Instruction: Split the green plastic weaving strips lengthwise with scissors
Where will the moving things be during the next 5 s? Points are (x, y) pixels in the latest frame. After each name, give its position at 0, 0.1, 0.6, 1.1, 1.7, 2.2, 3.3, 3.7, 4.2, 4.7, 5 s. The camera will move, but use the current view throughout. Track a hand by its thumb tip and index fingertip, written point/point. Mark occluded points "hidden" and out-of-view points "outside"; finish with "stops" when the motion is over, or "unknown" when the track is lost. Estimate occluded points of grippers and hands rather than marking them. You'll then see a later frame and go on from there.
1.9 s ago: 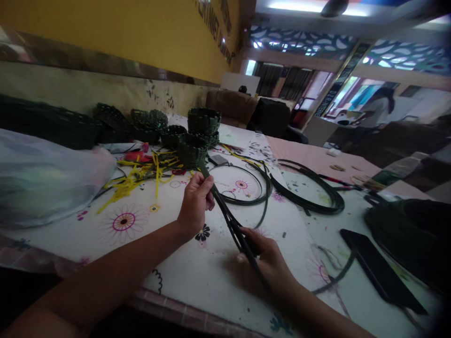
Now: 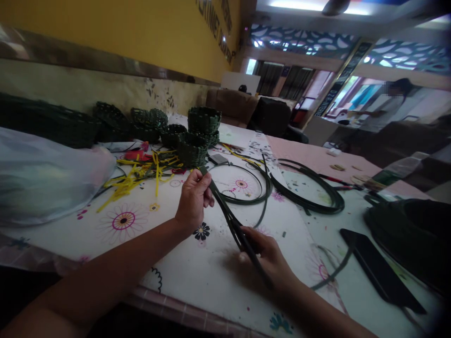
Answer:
green plastic strip: (218, 197) (219, 197) (219, 197) (221, 197) (225, 198) (224, 199) (227, 200) (228, 199) (226, 203) stops
left hand: (213, 174)/(203, 184) (214, 174)/(204, 184) (213, 174)/(205, 184) (218, 178)/(211, 189) (221, 182)/(215, 191) (220, 184)/(214, 192) (223, 186)/(220, 196) (221, 184)/(217, 192) (219, 182)/(213, 187) stops
right hand: (237, 254)/(233, 237) (237, 254)/(233, 236) (235, 251)/(235, 243) (236, 249)/(234, 236) (236, 249)/(235, 231) (236, 250)/(240, 247) (238, 249)/(240, 245) (239, 246)/(242, 244) (237, 247)/(235, 231) (237, 247)/(237, 243) (237, 248)/(235, 238)

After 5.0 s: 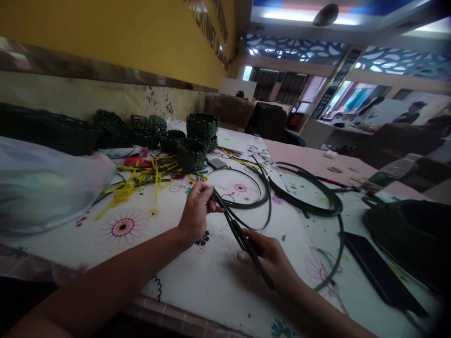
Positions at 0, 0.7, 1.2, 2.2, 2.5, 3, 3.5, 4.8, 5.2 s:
black-handled scissors: (243, 239) (244, 239) (244, 235) (259, 210) (263, 208) (282, 194) (344, 183) (315, 188) (305, 189)
green plastic strip: (224, 207) (227, 208) (229, 212) (229, 223) (241, 239) (244, 245) (247, 227) hidden hidden
left hand: (216, 188)/(211, 193) (218, 192)/(215, 196) (222, 196)/(220, 201) (205, 185)/(206, 187) (229, 202)/(228, 193) (238, 242)/(237, 241) (233, 219)/(237, 224) (188, 173)/(192, 176) (178, 163)/(180, 164)
right hand: (236, 253)/(235, 243) (237, 251)/(238, 248) (237, 249)/(235, 239) (254, 222)/(260, 206) (262, 218)/(267, 205) (277, 204)/(286, 191) (327, 192)/(348, 183) (308, 196)/(322, 187) (299, 199)/(312, 187)

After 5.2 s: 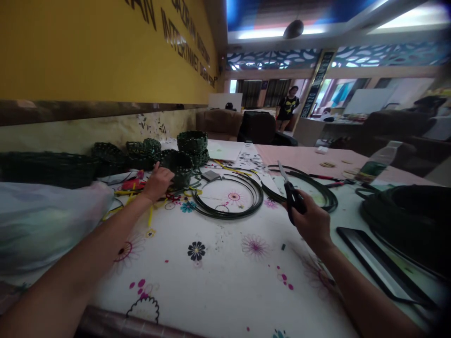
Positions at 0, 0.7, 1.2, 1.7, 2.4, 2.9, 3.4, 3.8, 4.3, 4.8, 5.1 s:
black-handled scissors: (290, 192) hidden hidden (301, 193) (274, 202) stops
left hand: (170, 182)/(173, 182) (224, 196)/(230, 187) (258, 199)/(264, 193) (244, 208)/(237, 210) (242, 203)/(241, 203) (245, 210)/(238, 213) (243, 209)/(239, 209) (241, 205)/(240, 205) (245, 211)/(240, 212) (244, 207)/(239, 208) (242, 205)/(241, 204)

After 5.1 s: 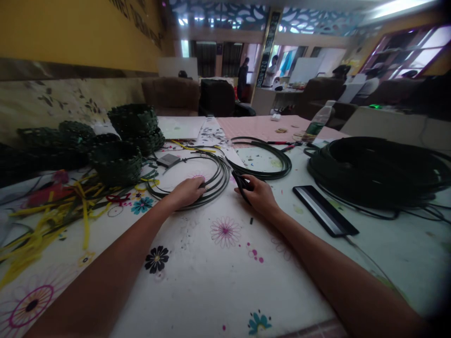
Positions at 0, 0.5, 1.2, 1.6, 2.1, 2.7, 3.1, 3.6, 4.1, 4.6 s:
black-handled scissors: (237, 177) (237, 178) (236, 178) (235, 178) (235, 179) (249, 169) (281, 154) (290, 151) (299, 150) (270, 155)
green plastic strip: hidden hidden hidden hidden hidden hidden hidden hidden (267, 161) (182, 143)
coil of thin green strips: (191, 179) (190, 180) (190, 180) (189, 181) (189, 179) (187, 178) (184, 170) stops
left hand: (206, 189)/(206, 188) (204, 189)/(205, 189) (209, 196)/(205, 197) (205, 191)/(204, 190) (207, 200)/(205, 199) (212, 201)/(208, 198) (199, 188)/(201, 183) (246, 167)/(252, 165) (256, 159)/(257, 161) (198, 163)/(189, 161)
right hand: (236, 188)/(240, 177) (236, 188)/(240, 177) (236, 189)/(240, 177) (236, 189)/(240, 177) (236, 189)/(239, 177) (246, 180)/(251, 170) (275, 164)/(282, 158) (283, 162)/(290, 156) (291, 158)/(298, 154) (263, 164)/(262, 159)

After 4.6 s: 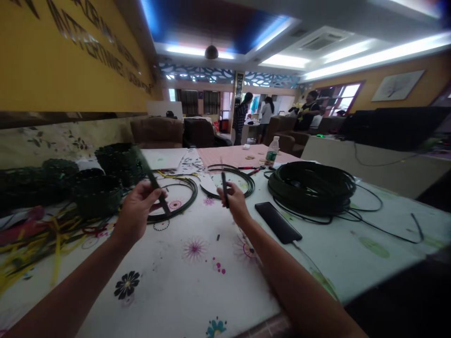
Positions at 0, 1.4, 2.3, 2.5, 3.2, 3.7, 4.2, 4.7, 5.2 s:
black-handled scissors: (224, 181) (167, 241) (165, 243) (165, 243) (166, 244) (164, 246) (165, 247) (164, 248) (160, 248)
green plastic strip: (151, 178) (118, 209) (116, 209) (116, 210) (116, 212) stops
left hand: (163, 191)/(158, 190) (113, 201)/(107, 207) (113, 202)/(107, 207) (112, 202)/(107, 207) (116, 202)/(110, 210) (110, 200)/(106, 207) stops
right hand: (218, 189)/(221, 184) (166, 267)/(167, 242) (163, 264)/(166, 252) (164, 262)/(168, 255) (165, 265)/(167, 252) (162, 265)/(167, 257) (164, 268)/(167, 254) (162, 270)/(166, 259) (159, 270)/(164, 257)

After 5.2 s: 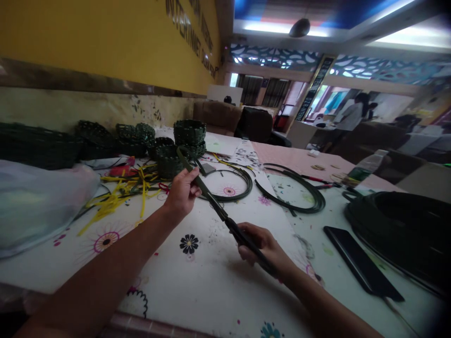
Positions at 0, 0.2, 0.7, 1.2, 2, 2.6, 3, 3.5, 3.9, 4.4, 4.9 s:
black-handled scissors: (233, 227) (234, 227) (236, 224) (241, 221) (238, 229) (235, 231) stops
green plastic strip: (199, 182) (200, 183) (204, 175) (217, 177) (209, 183) (205, 184) (205, 185) (208, 188) stops
left hand: (201, 168)/(194, 175) (203, 169)/(195, 176) (204, 169)/(200, 178) (228, 195)/(225, 199) (206, 171)/(206, 178) (203, 173)/(195, 185) (205, 174)/(197, 185) (210, 178)/(201, 189) (206, 175)/(199, 183) stops
right hand: (236, 249)/(233, 236) (237, 249)/(233, 237) (236, 240)/(234, 231) (237, 236)/(236, 223) (235, 246)/(233, 232) (233, 246)/(230, 234) (233, 247)/(232, 237) (233, 246)/(232, 239) (230, 248)/(230, 236) (234, 247)/(232, 233) (234, 246)/(230, 230)

